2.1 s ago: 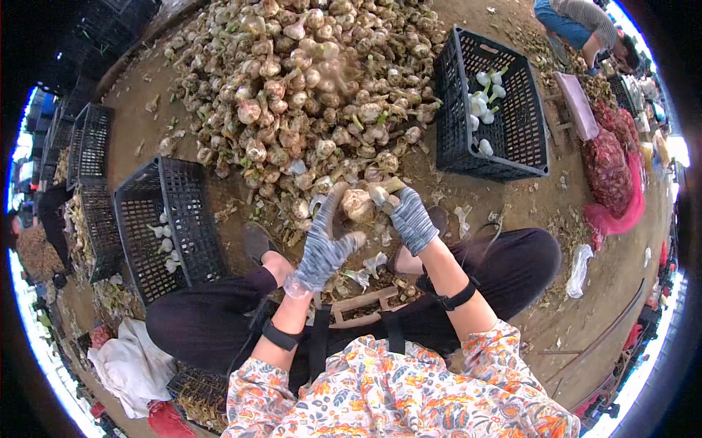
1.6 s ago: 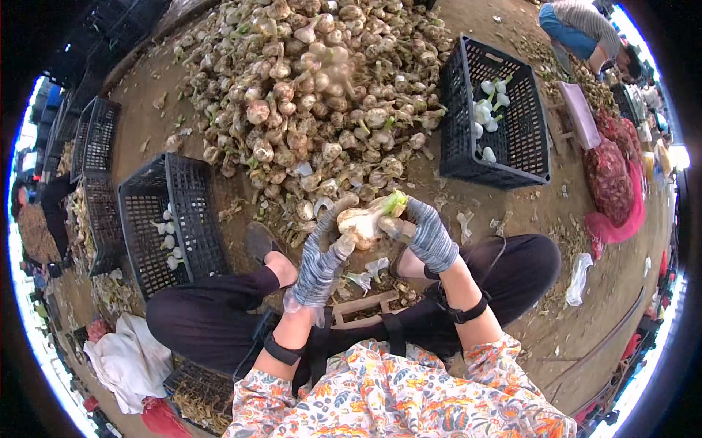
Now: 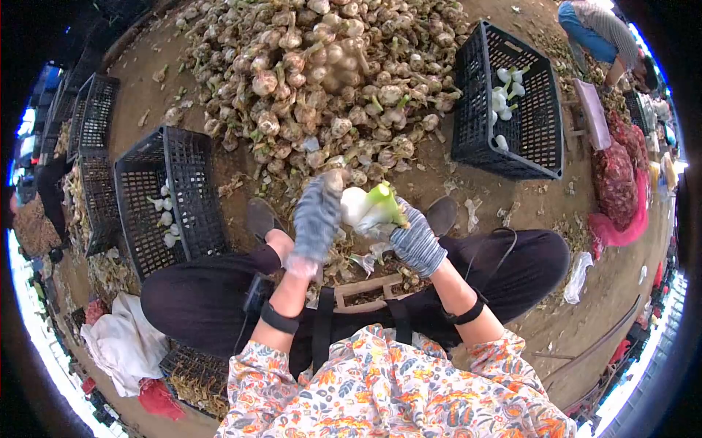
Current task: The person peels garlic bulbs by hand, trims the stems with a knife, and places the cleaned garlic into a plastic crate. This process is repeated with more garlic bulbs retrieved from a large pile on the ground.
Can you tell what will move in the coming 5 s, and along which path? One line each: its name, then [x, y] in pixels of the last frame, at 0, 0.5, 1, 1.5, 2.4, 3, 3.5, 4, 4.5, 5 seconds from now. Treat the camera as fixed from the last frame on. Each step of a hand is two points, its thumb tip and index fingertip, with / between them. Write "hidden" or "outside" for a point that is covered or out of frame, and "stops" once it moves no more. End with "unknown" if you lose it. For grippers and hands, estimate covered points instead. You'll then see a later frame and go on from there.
garlic bulb with green stem: [356, 207] [360, 214] [326, 179] [358, 189] [342, 187] [477, 127] hidden hidden hidden hidden
garlic bulb with green stem: hidden hidden hidden hidden hidden hidden [343, 123] [385, 187] [378, 202] [359, 201]
left hand: [348, 191]/[349, 186] [351, 209]/[356, 195] [307, 180]/[326, 172] [332, 184]/[343, 185] [317, 174]/[328, 188] [352, 197]/[349, 194] [348, 127]/[347, 113] [389, 205]/[380, 164] [387, 225]/[373, 182] [340, 184]/[358, 186]
right hand: [376, 228]/[379, 216] [417, 203]/[397, 196] [423, 232]/[398, 219] [377, 200]/[383, 187] [392, 208]/[396, 194] [488, 131]/[465, 124] [393, 188]/[388, 180] [400, 176]/[396, 169] [399, 202]/[393, 193] [382, 217]/[383, 197]

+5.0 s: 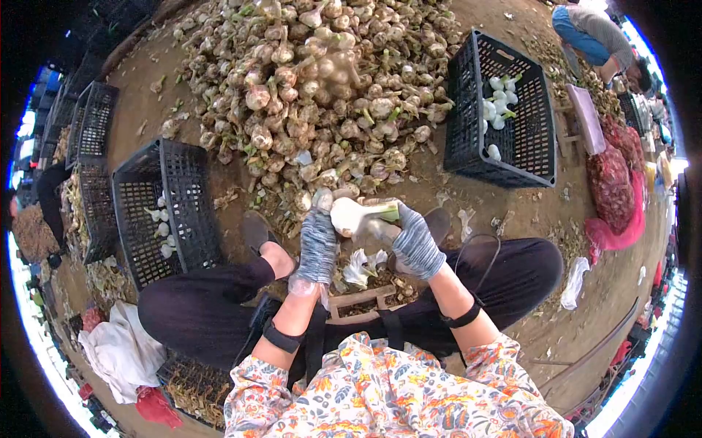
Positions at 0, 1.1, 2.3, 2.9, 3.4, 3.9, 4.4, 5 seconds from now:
garlic bulb with green stem: [348, 216] [353, 226] [345, 228] [340, 202] [355, 220] [358, 227] [505, 143] [500, 150]
left hand: [328, 200]/[347, 201] [343, 217]/[345, 203] [329, 211]/[336, 201] [321, 205]/[330, 205] [333, 221]/[342, 226] [338, 227]/[343, 223] [355, 202]/[350, 193] [337, 181]/[327, 174]
right hand: [369, 232]/[370, 212] [404, 207]/[381, 201] [364, 254]/[359, 244] [380, 229]/[382, 199] [378, 221]/[379, 210] [385, 209]/[386, 196] [511, 148]/[488, 131] [355, 216]/[366, 214]

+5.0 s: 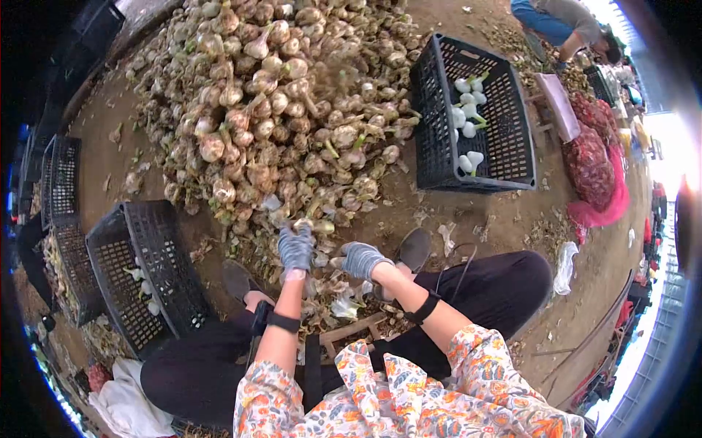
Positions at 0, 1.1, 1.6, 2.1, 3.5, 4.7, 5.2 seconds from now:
garlic bulb with green stem: [303, 227] [337, 280] [327, 283] [336, 281] [331, 295] [330, 297] [317, 290]
left hand: [308, 226]/[297, 218] [339, 296]/[331, 264] [322, 289]/[308, 269] [330, 287]/[326, 270] [332, 295]/[331, 277] [319, 297]/[320, 282] [296, 286]/[303, 274]
right hand: [332, 262]/[344, 256] [367, 276]/[363, 262] [361, 281]/[351, 266] [363, 272]/[350, 263] [346, 286]/[345, 274] [355, 280]/[345, 277] [362, 262]/[364, 250]

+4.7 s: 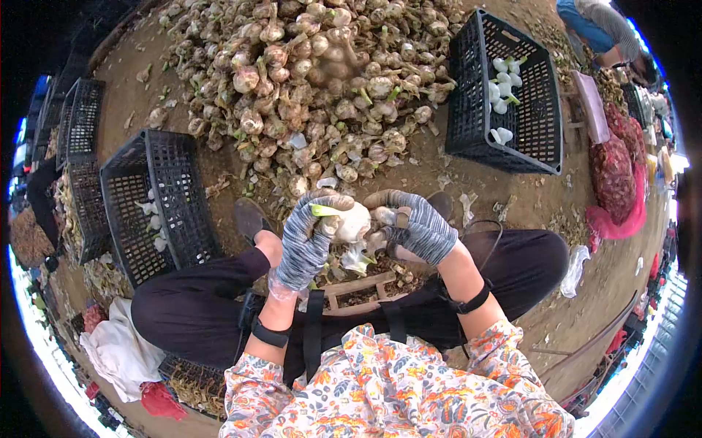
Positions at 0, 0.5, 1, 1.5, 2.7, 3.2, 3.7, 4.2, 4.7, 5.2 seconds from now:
garlic bulb with green stem: [350, 222] [337, 214] [342, 212] [345, 211] [346, 207] [350, 207] [352, 211] [339, 205] [389, 195] hidden
left hand: [339, 218]/[343, 205] [316, 205]/[325, 196] [322, 203]/[328, 192] [326, 199]/[335, 186] [329, 202]/[333, 185] [334, 205]/[332, 191] [354, 215]/[354, 199] [318, 200]/[324, 183] [362, 207]/[357, 197] [311, 195]/[294, 172]
right hand: [380, 208]/[368, 208] [386, 200]/[389, 189] [397, 190]/[399, 180] [372, 214]/[361, 199] [368, 210]/[364, 199] [377, 200]/[377, 190] [367, 211]/[370, 194] [387, 195]/[384, 183] [398, 178]/[389, 181] [415, 158]/[403, 162]

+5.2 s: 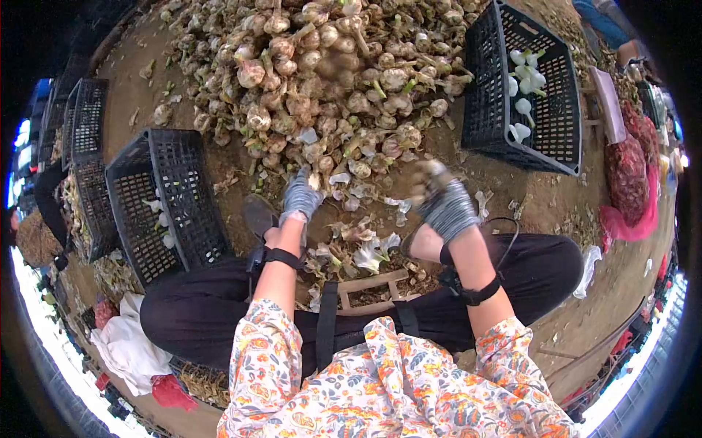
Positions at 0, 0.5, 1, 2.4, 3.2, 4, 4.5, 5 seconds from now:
garlic bulb with green stem: [314, 181] [368, 214] [365, 219] [371, 207] [367, 229] [365, 224] [367, 218] [361, 217]
left hand: [323, 193]/[305, 169] [366, 236]/[351, 198] [375, 242]/[351, 197] [379, 231]/[358, 183] [349, 210]/[373, 207] [352, 193]/[357, 198] [379, 212]/[368, 203] [333, 197]/[356, 191]
right hand: [433, 160]/[420, 164] [391, 192]/[377, 189] [388, 209]/[393, 199] [394, 209]/[389, 196] [396, 241]/[396, 219] [390, 233]/[386, 212] [397, 227]/[389, 209] [389, 247]/[380, 226]

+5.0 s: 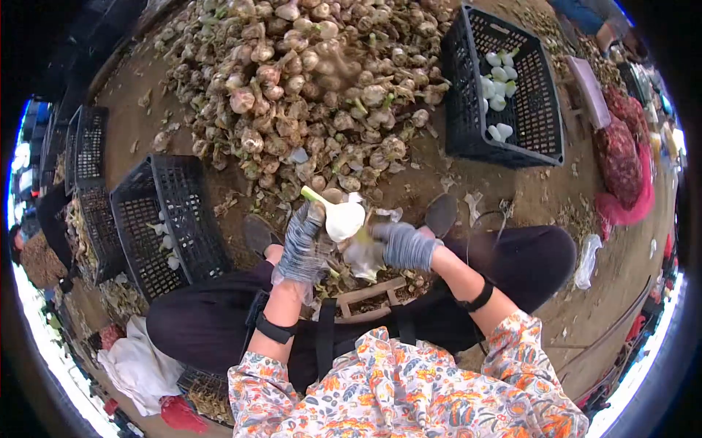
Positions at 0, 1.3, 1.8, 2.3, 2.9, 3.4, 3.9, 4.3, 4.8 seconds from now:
garlic bulb with green stem: [343, 219] [343, 210] [387, 205] hidden hidden hidden hidden hidden hidden
garlic bulb with green stem: hidden hidden hidden [318, 220] [356, 226] [345, 227] [343, 231] [344, 232] [339, 236]
left hand: [316, 202]/[339, 197] [318, 209]/[323, 207] [355, 235]/[351, 227] [323, 224]/[308, 211] [368, 255]/[340, 209] [353, 251]/[335, 210] [345, 237]/[336, 229] [343, 226]/[335, 212] [314, 229]/[324, 215]
right hand: [378, 250]/[369, 232] [363, 222]/[365, 215] [395, 191]/[392, 187] [389, 191]/[383, 198] [376, 199]/[360, 206] [369, 221]/[367, 207] [362, 234]/[358, 225] [364, 228]/[359, 210] [366, 245]/[361, 235]

